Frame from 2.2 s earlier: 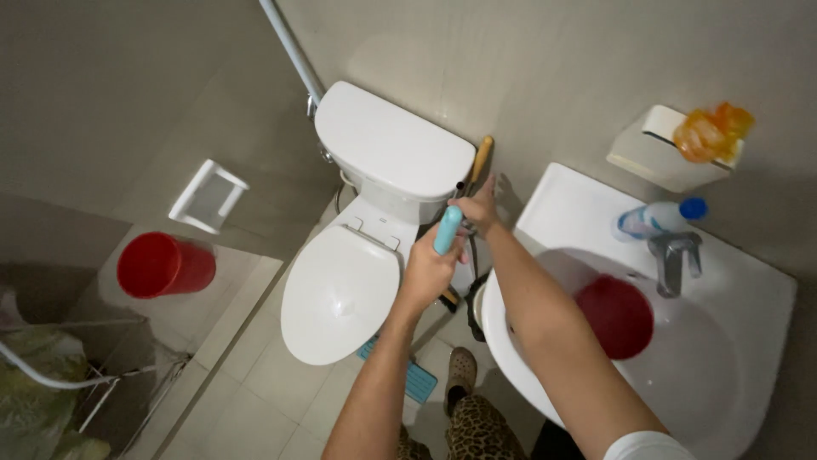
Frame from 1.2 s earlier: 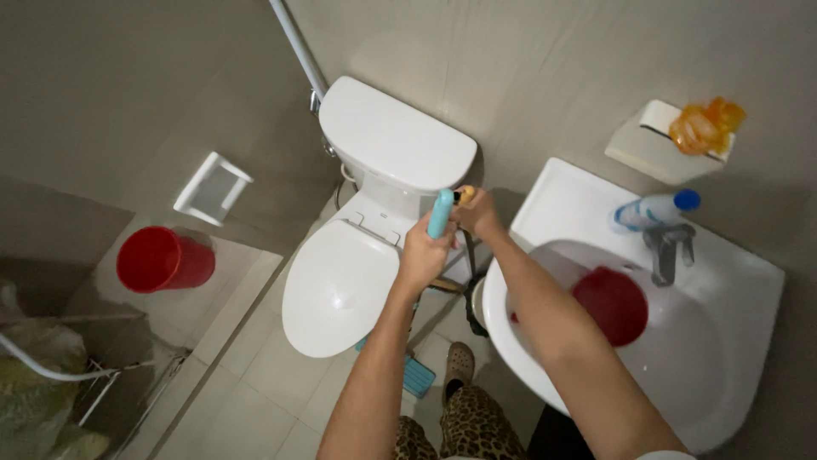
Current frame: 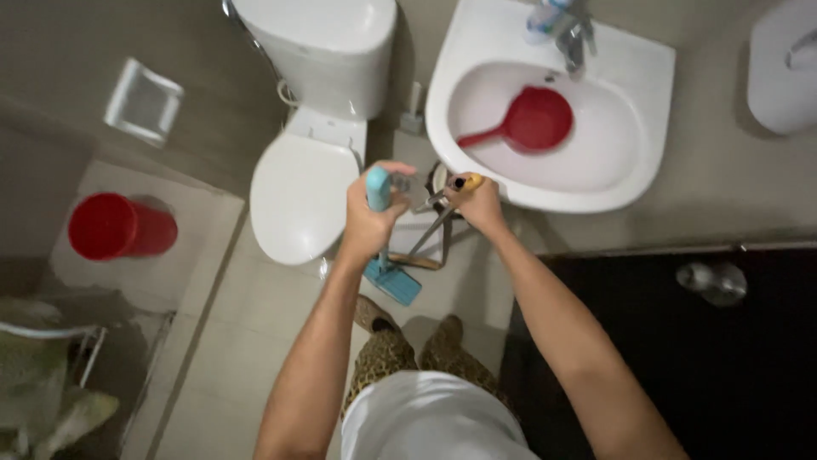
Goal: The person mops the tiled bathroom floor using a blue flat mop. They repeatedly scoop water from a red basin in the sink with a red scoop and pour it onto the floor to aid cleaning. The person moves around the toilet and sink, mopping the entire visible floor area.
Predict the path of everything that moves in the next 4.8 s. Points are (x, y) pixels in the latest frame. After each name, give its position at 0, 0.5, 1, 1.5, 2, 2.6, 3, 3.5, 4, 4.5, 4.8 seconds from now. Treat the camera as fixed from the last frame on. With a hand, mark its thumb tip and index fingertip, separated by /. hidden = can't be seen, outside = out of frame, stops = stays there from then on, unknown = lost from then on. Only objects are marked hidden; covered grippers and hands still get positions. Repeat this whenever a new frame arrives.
blue flat mop: (382, 243) (485, 254) (493, 253) (500, 250) (505, 249) (495, 257) (460, 278) (330, 424) outside outside outside
wood-handled broom and dustpan set: (433, 227) (509, 244) (541, 249) (549, 242) (549, 234) (538, 231) stops
left hand: (405, 203)/(410, 175) (504, 227)/(509, 209) (505, 231)/(512, 214) (502, 228)/(511, 214) (506, 232)/(515, 218) (497, 239)/(506, 225) (468, 245)/(470, 240) outside outside outside outside
right hand: (449, 193)/(455, 189) (539, 208)/(548, 204) (577, 216)/(583, 213) (618, 200)/(628, 209) (627, 199)/(635, 206) (561, 238)/(565, 236) (432, 285)/(431, 255) (350, 390)/(343, 380) outside (336, 459)/(327, 450) (370, 424)/(362, 410)

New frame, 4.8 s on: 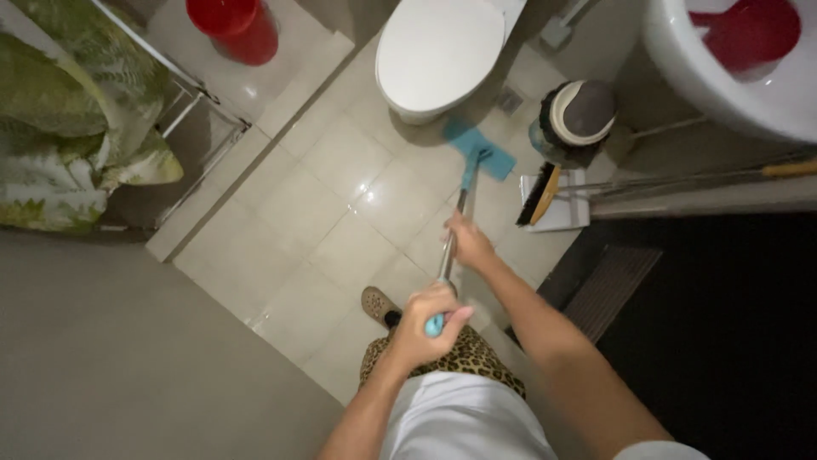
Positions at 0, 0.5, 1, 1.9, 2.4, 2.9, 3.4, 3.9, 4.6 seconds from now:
blue flat mop: (454, 231) (424, 284) (462, 230) (205, 407) (225, 381) (329, 302) (357, 289) (325, 347) (394, 277)
left hand: (470, 308)/(459, 317) (434, 344)/(432, 354) (486, 316)/(482, 312) outside outside (283, 413)/(281, 399) (331, 401)/(330, 400) outside (388, 400)/(381, 397)
right hand: (447, 238)/(446, 223) (421, 285)/(415, 275) (453, 240)/(454, 215) (242, 411)/(233, 387) (265, 371)/(257, 352) (347, 308)/(345, 290) (373, 286)/(369, 277) (343, 357)/(336, 335) (390, 286)/(398, 270)

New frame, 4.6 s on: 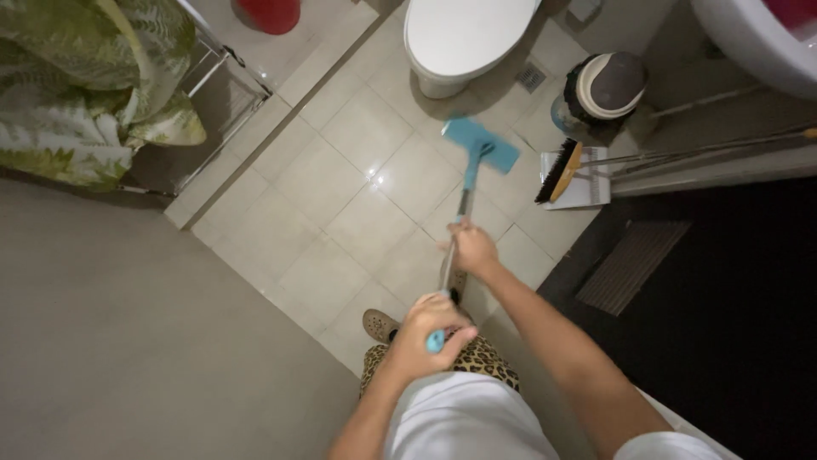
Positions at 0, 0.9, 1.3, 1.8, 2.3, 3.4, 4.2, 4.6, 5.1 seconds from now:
blue flat mop: (460, 227) (545, 159) (599, 108) (708, 25) outside outside outside outside (397, 166)
red water scoop: (794, 15) (794, 15) (794, 15) (794, 15) (794, 15) outside outside outside outside
left hand: (475, 334)/(466, 332) (577, 227)/(569, 231) (658, 164)/(648, 165) outside outside outside outside outside (388, 124)/(408, 157)
right hand: (443, 245)/(450, 230) (522, 191)/(518, 171) (569, 142)/(561, 126) (649, 75)/(642, 61) outside (815, 20)/(813, 17) outside outside (546, 12)/(542, 21)

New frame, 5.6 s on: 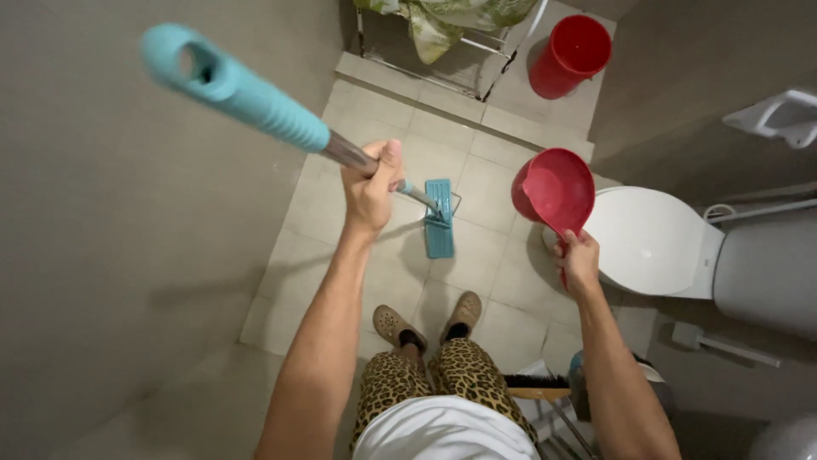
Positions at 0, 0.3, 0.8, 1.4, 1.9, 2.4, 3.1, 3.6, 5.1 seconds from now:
blue flat mop: (373, 169) (407, 160) (470, 140) (499, 158) (427, 194) (370, 208) (336, 184) (306, 186) (217, 244)
red water scoop: (555, 192) (559, 187) (577, 175) (574, 169) (509, 192) (460, 197) (398, 151) (361, 140) (236, 156)
left hand: (394, 140)/(391, 177) (428, 142)/(417, 172) (488, 121)/(468, 144) (517, 137)/(503, 161) (435, 172)/(433, 196) (396, 194)/(401, 202) (368, 173)/(371, 193) (348, 182)/(349, 200) (263, 211)/(266, 224)
right hand: (569, 230)/(561, 237) (573, 223)/(564, 228) (596, 207)/(587, 212) (603, 196)/(592, 201) (538, 211)/(533, 217) (485, 213)/(482, 221) (411, 165)/(410, 174) (371, 159)/(373, 163) (270, 185)/(253, 171)

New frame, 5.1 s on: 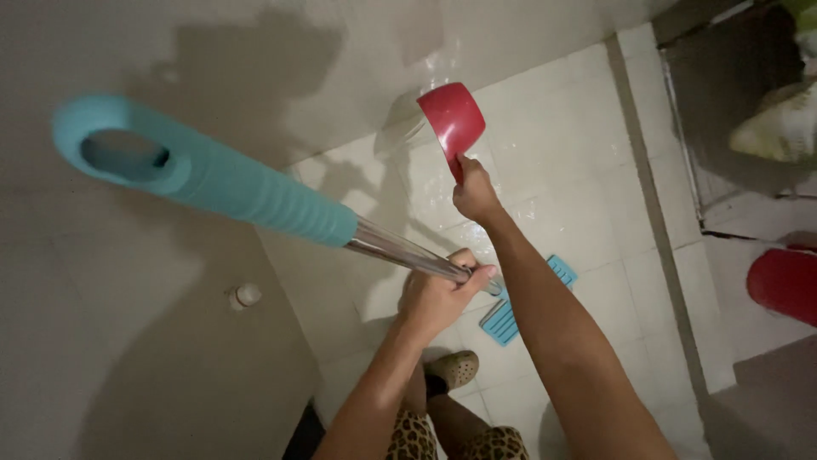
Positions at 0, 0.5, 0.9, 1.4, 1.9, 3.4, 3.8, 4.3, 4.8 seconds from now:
blue flat mop: (403, 252) (440, 243) (527, 288) outside outside outside outside outside outside
red water scoop: (452, 120) (555, 183) (596, 291) outside outside outside stops
left hand: (493, 270)/(474, 277) (505, 268)/(485, 273) (565, 321)/(555, 317) outside outside outside outside outside outside
right hand: (463, 183)/(459, 155) (543, 230)/(552, 212) (611, 341)/(605, 329) outside outside outside outside outside outside

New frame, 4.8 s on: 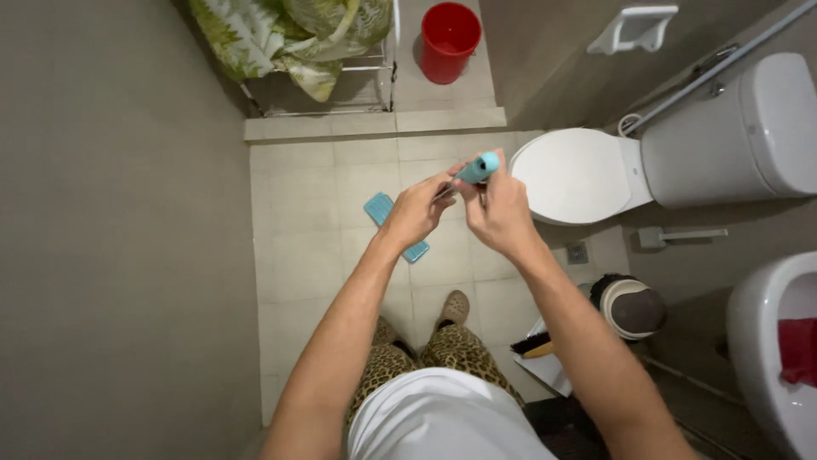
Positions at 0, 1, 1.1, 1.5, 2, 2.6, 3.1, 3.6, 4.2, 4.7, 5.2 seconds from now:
blue flat mop: (442, 194) (495, 237) (493, 236) (432, 237) (336, 234) (353, 236) (429, 242) (380, 191) (367, 177) (373, 172) (374, 201)
left hand: (449, 198)/(460, 172) (475, 243)/(473, 236) (472, 243)/(471, 237) (421, 240)/(419, 234) (342, 235)/(340, 228) (372, 236)/(362, 237) (440, 242)/(434, 245) (387, 207)/(380, 191) (374, 188)/(373, 179) (380, 185)/(376, 174) (382, 210)/(377, 199)
right hand: (459, 180)/(474, 164) (542, 247)/(548, 247) (545, 243)/(550, 243) (480, 252)/(484, 251) (366, 262)/(367, 260) (384, 273)/(377, 270) (482, 275)/(485, 277) (397, 178)/(417, 171) (365, 159)/(381, 154) (376, 150)/(392, 146) (388, 185)/(392, 182)

